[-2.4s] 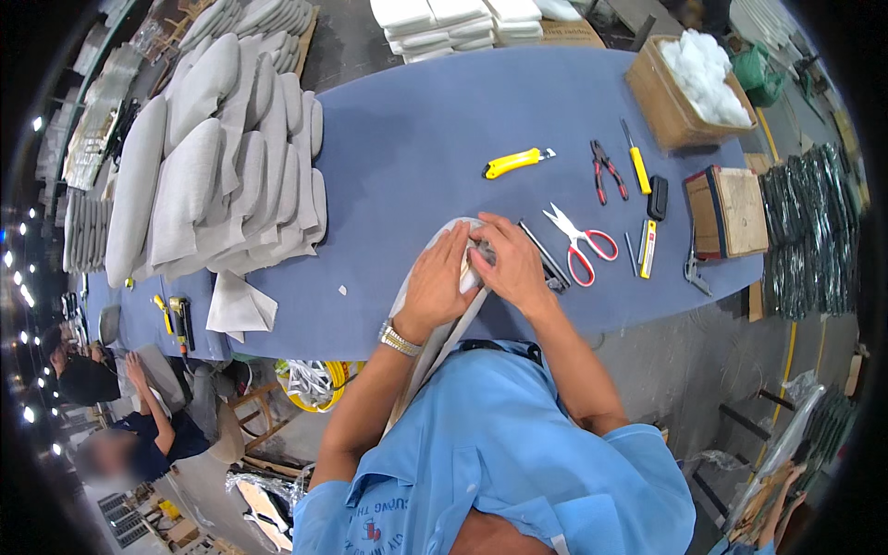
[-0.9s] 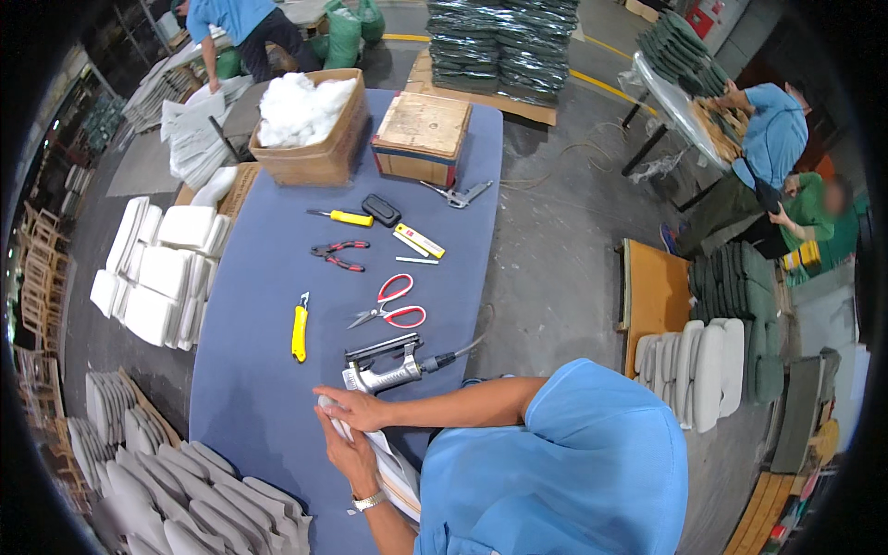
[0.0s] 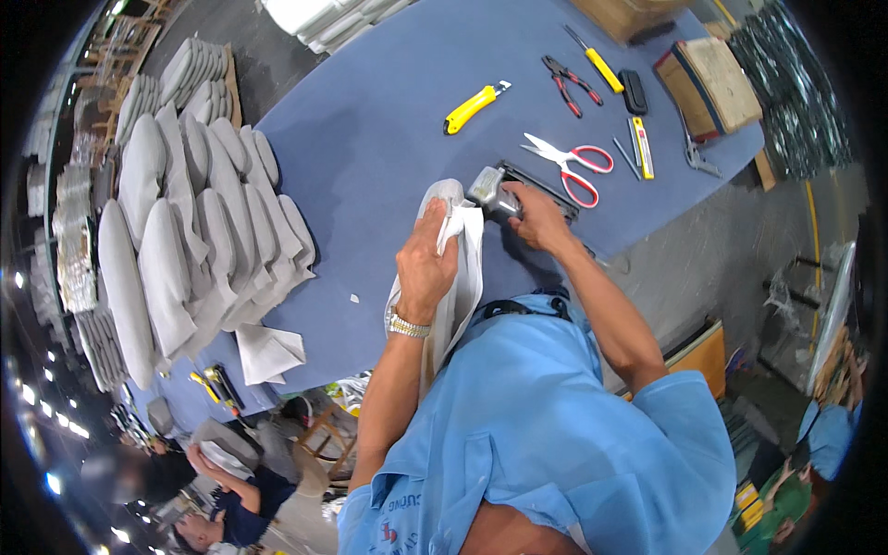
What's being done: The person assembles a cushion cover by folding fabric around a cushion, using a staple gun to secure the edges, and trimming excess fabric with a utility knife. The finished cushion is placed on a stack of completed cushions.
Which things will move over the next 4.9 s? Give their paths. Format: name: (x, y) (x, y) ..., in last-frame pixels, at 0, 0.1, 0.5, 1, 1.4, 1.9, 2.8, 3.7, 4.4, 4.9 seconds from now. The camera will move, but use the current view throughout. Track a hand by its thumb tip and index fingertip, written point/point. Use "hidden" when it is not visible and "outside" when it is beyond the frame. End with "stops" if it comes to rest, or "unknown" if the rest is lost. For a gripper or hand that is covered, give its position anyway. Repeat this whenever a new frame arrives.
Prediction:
silver pneumatic staple gun: (513, 197) (517, 182) (488, 222) (505, 219) (499, 221) (503, 221) (497, 220) (490, 218) (494, 217) (497, 221)
left hand: (447, 237)/(439, 202) (452, 238)/(445, 203) (463, 241)/(454, 206) (462, 240)/(454, 205) (461, 241)/(452, 206) (456, 247)/(439, 197) (440, 244)/(434, 198) (443, 239)/(434, 196) (439, 242)/(434, 184) (443, 246)/(438, 190)
right hand: (512, 220)/(507, 187) (519, 204)/(523, 176) (501, 258)/(502, 224) (506, 245)/(509, 224) (502, 248)/(501, 227) (504, 254)/(505, 228) (491, 251)/(494, 224) (492, 245)/(495, 221) (493, 241)/(497, 218) (496, 241)/(502, 220)

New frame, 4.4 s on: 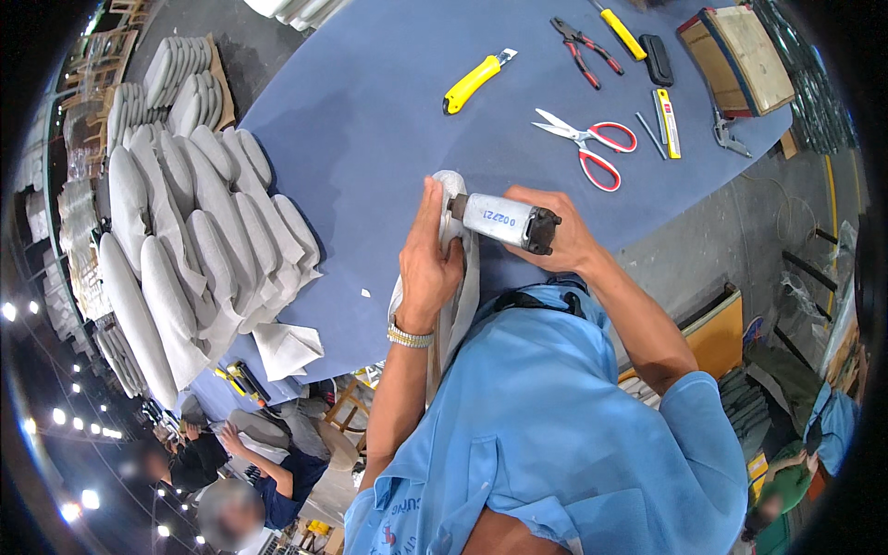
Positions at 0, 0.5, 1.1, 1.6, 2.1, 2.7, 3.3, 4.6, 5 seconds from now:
grey fabric-covered cushion: (447, 289) (448, 280) (450, 277) (463, 278) (443, 272) (385, 346) (393, 362) (326, 390) (317, 361)
silver pneumatic staple gun: (504, 221) (509, 225) (507, 213) (555, 200) (563, 204) stops
left hand: (446, 241)/(435, 181) (451, 244)/(440, 186) (453, 235)/(441, 182) (458, 232)/(438, 187) (436, 223)/(439, 193) (376, 403)/(300, 354) outside (311, 385)/(277, 352) (290, 368)/(249, 323)
right hand: (504, 242)/(508, 216) (508, 242)/(514, 219) (507, 239)/(513, 209) (541, 221)/(545, 187) (477, 217)/(479, 188) (322, 349)/(316, 212) (376, 394)/(385, 300) (340, 380)/(318, 370) (318, 368)/(313, 364)

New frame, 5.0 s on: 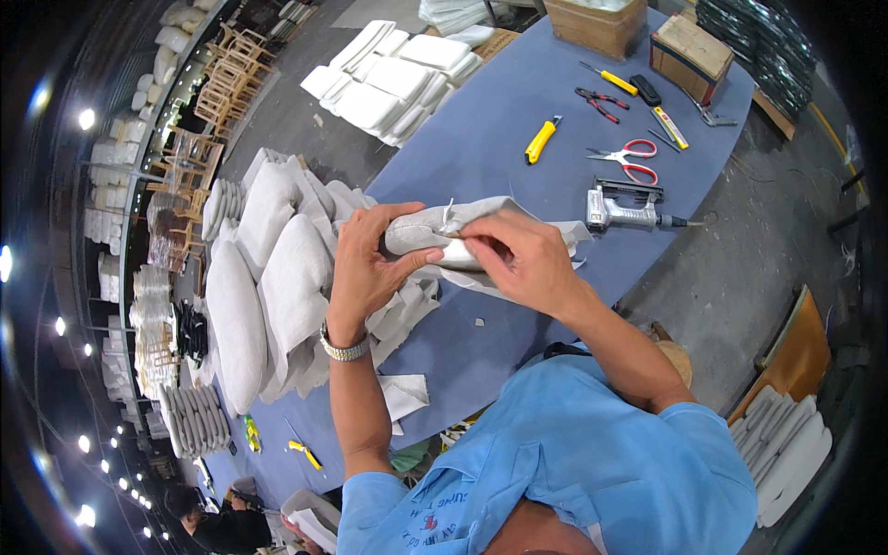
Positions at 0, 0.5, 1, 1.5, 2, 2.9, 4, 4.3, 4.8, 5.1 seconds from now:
grey fabric-covered cushion: (472, 243) (478, 244) (473, 275) (503, 272) (463, 310) (471, 320) (520, 282) (534, 252) (518, 238) (508, 225)
left hand: (444, 259)/(418, 214) (454, 276)/(426, 229) (462, 299)/(433, 248) (479, 313)/(452, 259) (427, 395)/(397, 372) (397, 412)/(406, 398) (523, 280)/(504, 223) (484, 246)/(463, 213) unknown
right hand: (472, 249)/(471, 236) (470, 253)/(476, 246) (473, 263)/(478, 241) (462, 284)/(472, 277) (583, 292)/(580, 275) (538, 201)/(526, 210) (523, 271)/(497, 243) (553, 273)/(529, 245) (511, 193)/(476, 174) (504, 233)/(504, 205)

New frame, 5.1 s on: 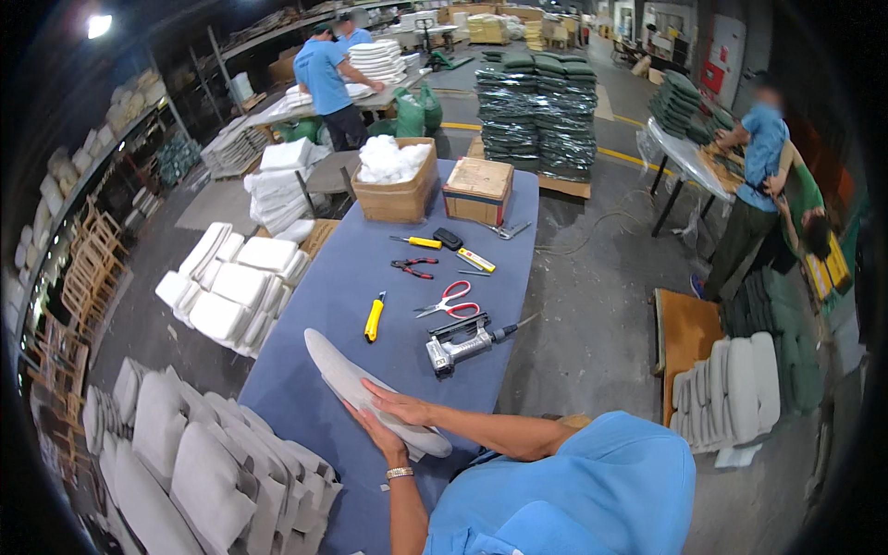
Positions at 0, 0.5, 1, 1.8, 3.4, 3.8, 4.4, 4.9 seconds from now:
grey fabric-covered cushion: (372, 394) (374, 385) (374, 383) (409, 402) (367, 387) (370, 360) (364, 358) (378, 337)
left hand: (358, 411)/(349, 397) (390, 394)/(366, 387) (386, 399)/(366, 389) (343, 395)/(344, 371) (346, 387)/(331, 372) (352, 371)/(331, 357) (412, 370)/(340, 352) (418, 386)/(362, 364)
right hand: (371, 400)/(363, 379) (377, 373)/(379, 360) (420, 429)/(419, 392) (393, 405)/(355, 372) (365, 389)/(355, 350) (337, 315)/(356, 322) (391, 271)/(365, 261) (363, 257)/(344, 263)

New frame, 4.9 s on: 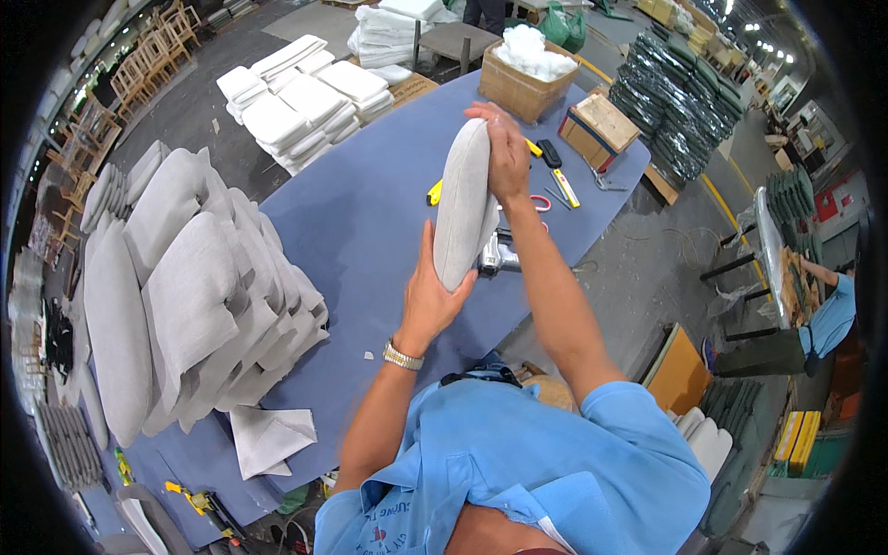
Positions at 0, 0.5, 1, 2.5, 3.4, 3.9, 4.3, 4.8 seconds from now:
grey fabric-covered cushion: (463, 205) (455, 229) (440, 238) (446, 231) (446, 230) (462, 226) (459, 232) (464, 235)
left hand: (473, 275)/(426, 223) (459, 327)/(427, 269) (610, 477)/(678, 444) (629, 443)/(673, 411) (636, 427)/(708, 416) outside/(669, 522) outside outside
right hand: (498, 119)/(469, 115) (487, 124)/(465, 122) (458, 133)/(440, 130) (472, 124)/(448, 121) (487, 124)/(460, 118) (494, 129)/(469, 124) (497, 133)/(471, 126) (502, 134)/(476, 126)

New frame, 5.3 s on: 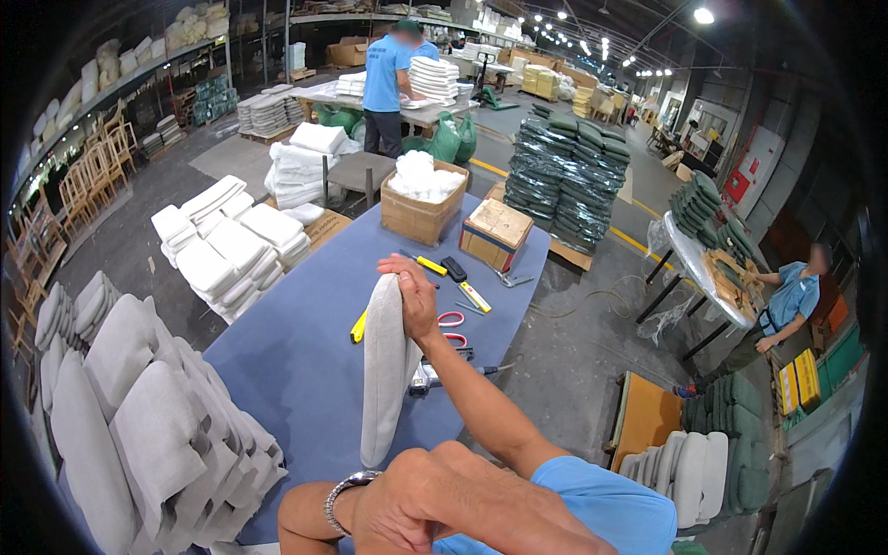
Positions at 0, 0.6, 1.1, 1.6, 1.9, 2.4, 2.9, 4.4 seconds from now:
grey fabric-covered cushion: (387, 368) (388, 363) (388, 362) (382, 368) (377, 370) stops
left hand: outside (294, 530)/(562, 548) outside/(540, 506) outside/(531, 494) outside/(515, 499) outside/(516, 513) outside/(514, 541) outside/(404, 488)
right hand: (406, 274)/(383, 272) (407, 273)/(385, 271) (399, 271)/(379, 270) (390, 273)/(370, 271) (387, 273)/(368, 273) (375, 275)/(358, 273) (386, 278)/(367, 275) (371, 287)/(352, 282)

